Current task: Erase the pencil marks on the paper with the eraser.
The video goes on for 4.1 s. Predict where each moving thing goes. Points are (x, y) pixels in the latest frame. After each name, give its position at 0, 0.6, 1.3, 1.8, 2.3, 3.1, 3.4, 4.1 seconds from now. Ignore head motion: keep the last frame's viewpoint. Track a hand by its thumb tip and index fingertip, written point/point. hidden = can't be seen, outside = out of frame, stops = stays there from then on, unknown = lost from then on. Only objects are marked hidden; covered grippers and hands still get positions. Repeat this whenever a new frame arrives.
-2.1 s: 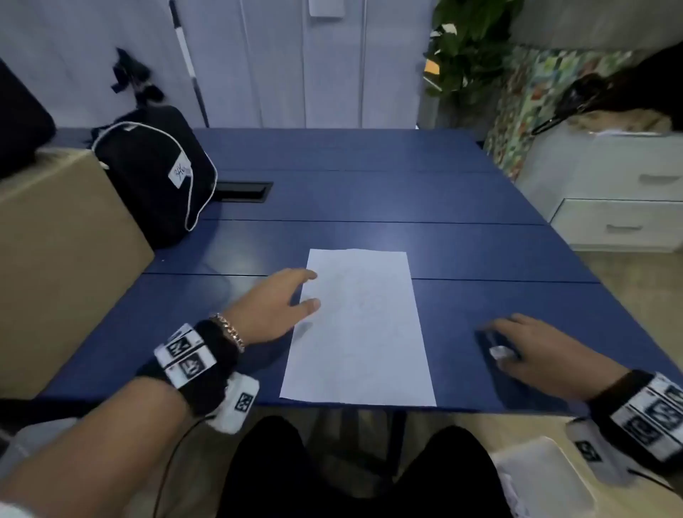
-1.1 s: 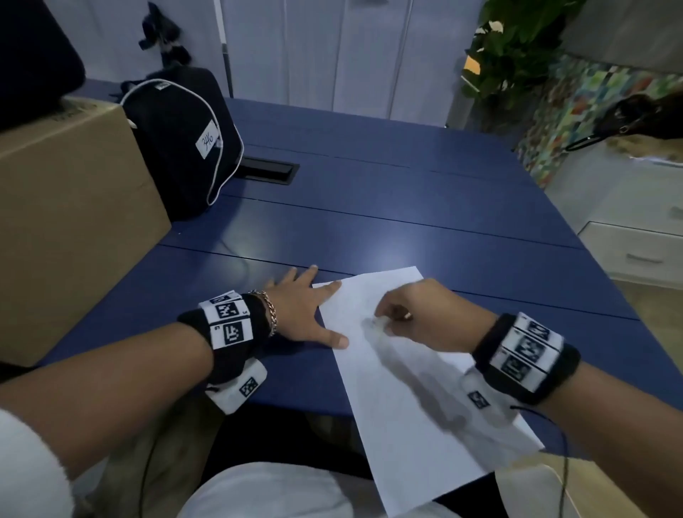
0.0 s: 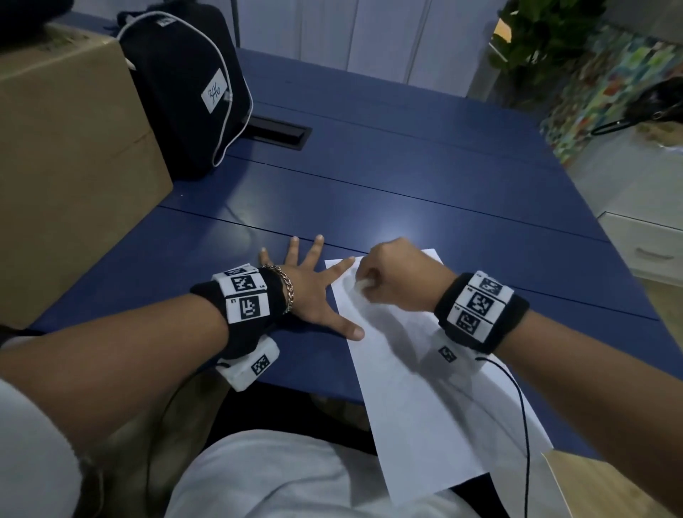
white paper sheet: (420, 363) (421, 364) (425, 360) (431, 355) stops
small white eraser: (363, 284) (372, 268) (393, 273) (378, 297) (392, 266) (381, 305) (396, 279) (386, 294)
left hand: (365, 338)/(352, 258) (367, 339)/(352, 258) (368, 340)/(349, 260) (373, 338)/(380, 255) (372, 339)/(376, 252) (372, 339)/(376, 253) (373, 338)/(377, 257) (370, 346)/(368, 260)
right hand: (373, 291)/(368, 291) (377, 276)/(372, 271) (403, 277)/(399, 278) (388, 306)/(380, 303) (396, 272)/(392, 271) (392, 311)/(381, 306) (403, 284)/(396, 284) (395, 298)/(396, 302)

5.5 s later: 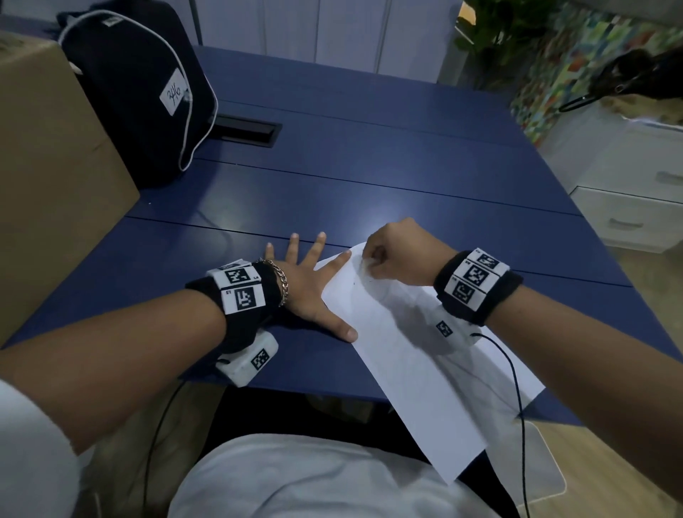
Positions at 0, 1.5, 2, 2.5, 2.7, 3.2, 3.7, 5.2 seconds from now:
white paper sheet: (417, 345) (417, 344) (419, 344) (421, 359) (423, 364) (423, 363) (422, 366) (418, 368)
small white eraser: (367, 263) (355, 293) (369, 275) (429, 310) (407, 297) (368, 296) (389, 272) (395, 289)
left hand: (355, 341)/(346, 251) (355, 340)/(347, 249) (355, 340)/(347, 250) (365, 326)/(352, 263) (357, 337)/(381, 255) (358, 339)/(381, 249) (358, 339)/(381, 250) (376, 334)/(390, 253)
right hand: (375, 271)/(371, 269) (367, 299)/(359, 294) (377, 279)/(372, 274) (439, 314)/(428, 315) (415, 300)/(406, 299) (379, 300)/(370, 297) (397, 275)/(388, 272) (403, 292)/(392, 289)

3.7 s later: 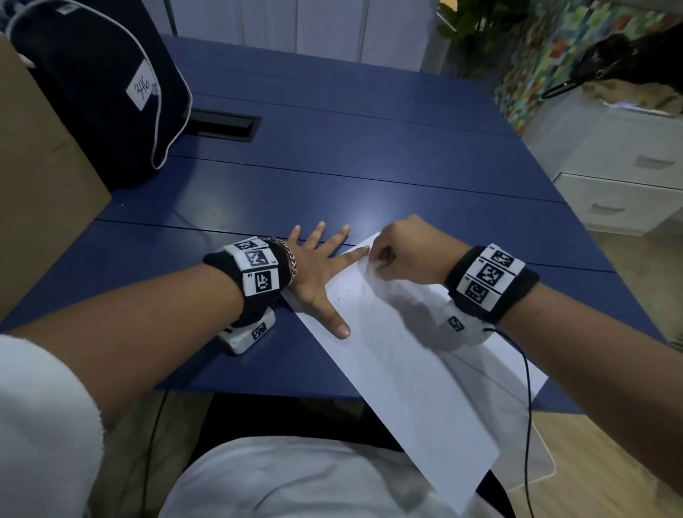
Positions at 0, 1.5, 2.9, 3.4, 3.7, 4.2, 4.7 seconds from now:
white paper sheet: (411, 361) (407, 363) (405, 356) (405, 354) (405, 354) (405, 354) (392, 381)
small white eraser: (375, 267) (381, 284) (378, 295) (363, 287) (370, 278) (376, 311) (430, 338)
left hand: (345, 338)/(366, 244) (363, 332)/(376, 248) (350, 340)/(371, 254) (351, 340)/(370, 254) (351, 341)/(370, 251) (350, 340)/(368, 253) (355, 329)/(375, 260)
right hand: (382, 270)/(374, 267) (389, 287)/(379, 285) (389, 296)/(394, 303) (376, 291)/(385, 295) (380, 280)/(387, 285) (387, 313)/(384, 316) (435, 344)/(433, 338)

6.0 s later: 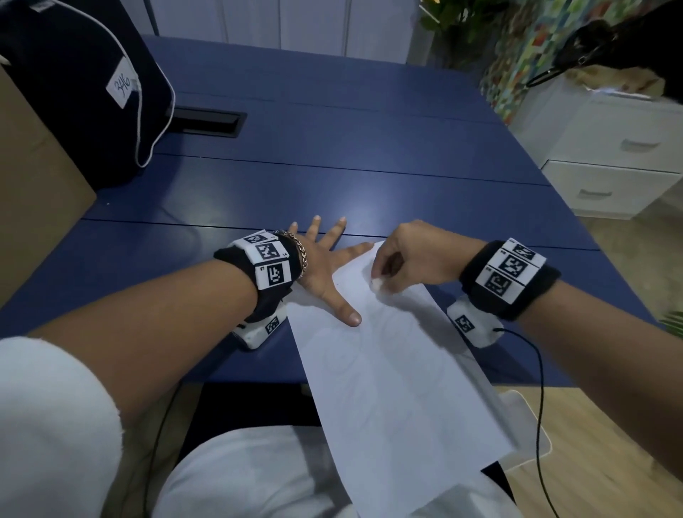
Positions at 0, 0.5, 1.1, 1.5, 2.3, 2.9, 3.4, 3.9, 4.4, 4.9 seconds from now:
white paper sheet: (384, 368) (389, 368) (404, 376) stops
small white eraser: (377, 284) (390, 292) (395, 277) (391, 271) (381, 267) (385, 260) (373, 281) (394, 276) (392, 299) (419, 292)
left hand: (358, 325)/(368, 242) (359, 325)/(370, 242) (370, 324)/(381, 245) stops
right hand: (385, 286)/(376, 279) (396, 294)/(388, 289) (403, 278)/(395, 274) (400, 276)/(390, 272) (385, 273)/(382, 267) (390, 262)/(387, 258) (382, 284)/(373, 277) (400, 280)/(399, 280) (402, 301)/(407, 305) (430, 295)/(421, 293)

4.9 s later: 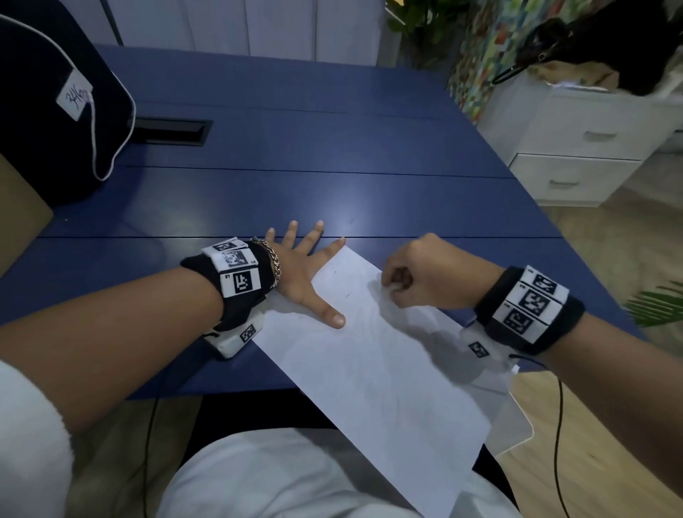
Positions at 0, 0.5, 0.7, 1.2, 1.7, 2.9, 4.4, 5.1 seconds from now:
white paper sheet: (381, 370) (327, 367) (323, 361) (323, 363) (323, 363) (377, 331) stops
small white eraser: (388, 289) (384, 323) (382, 313) (385, 270) (362, 290) (396, 287) (363, 285) (365, 279)
left hand: (341, 326)/(341, 240) (334, 300)/(362, 253) (346, 342)/(364, 258) (347, 348)/(362, 258) (345, 348)/(357, 255) (310, 323)/(296, 272) (340, 344)/(346, 254) (340, 344)/(344, 254)
right hand: (399, 292)/(391, 290) (387, 325)/(388, 326) (390, 315)/(386, 314) (393, 272)/(388, 275) (373, 292)/(384, 297) (406, 289)/(394, 291) (371, 289)/(366, 288) (371, 283)/(366, 281)

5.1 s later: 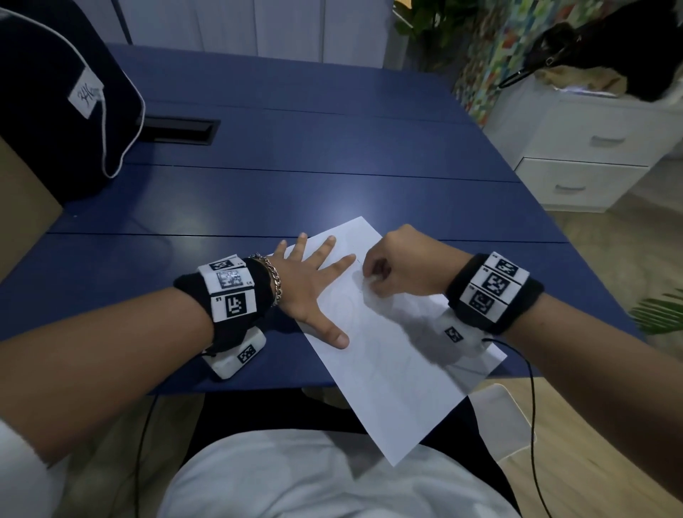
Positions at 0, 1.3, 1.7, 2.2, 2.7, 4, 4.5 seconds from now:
white paper sheet: (381, 330) (386, 326) (387, 326) (387, 327) (387, 327) (363, 320) (365, 324)
small white eraser: (370, 281) (389, 286) (377, 286) (378, 277) (386, 266) (394, 292) (398, 276)
left hand: (344, 345)/(349, 255) (360, 332)/(371, 248) (359, 332)/(369, 246) (360, 333)/(370, 247) (360, 332)/(369, 246) (350, 333)/(380, 250) (356, 336)/(377, 251)
right hand: (376, 284)/(371, 283) (397, 288)/(405, 294) (387, 291)/(395, 293) (386, 282)/(387, 284) (389, 270)/(389, 273) (404, 293)/(390, 294) (409, 277)/(405, 286)

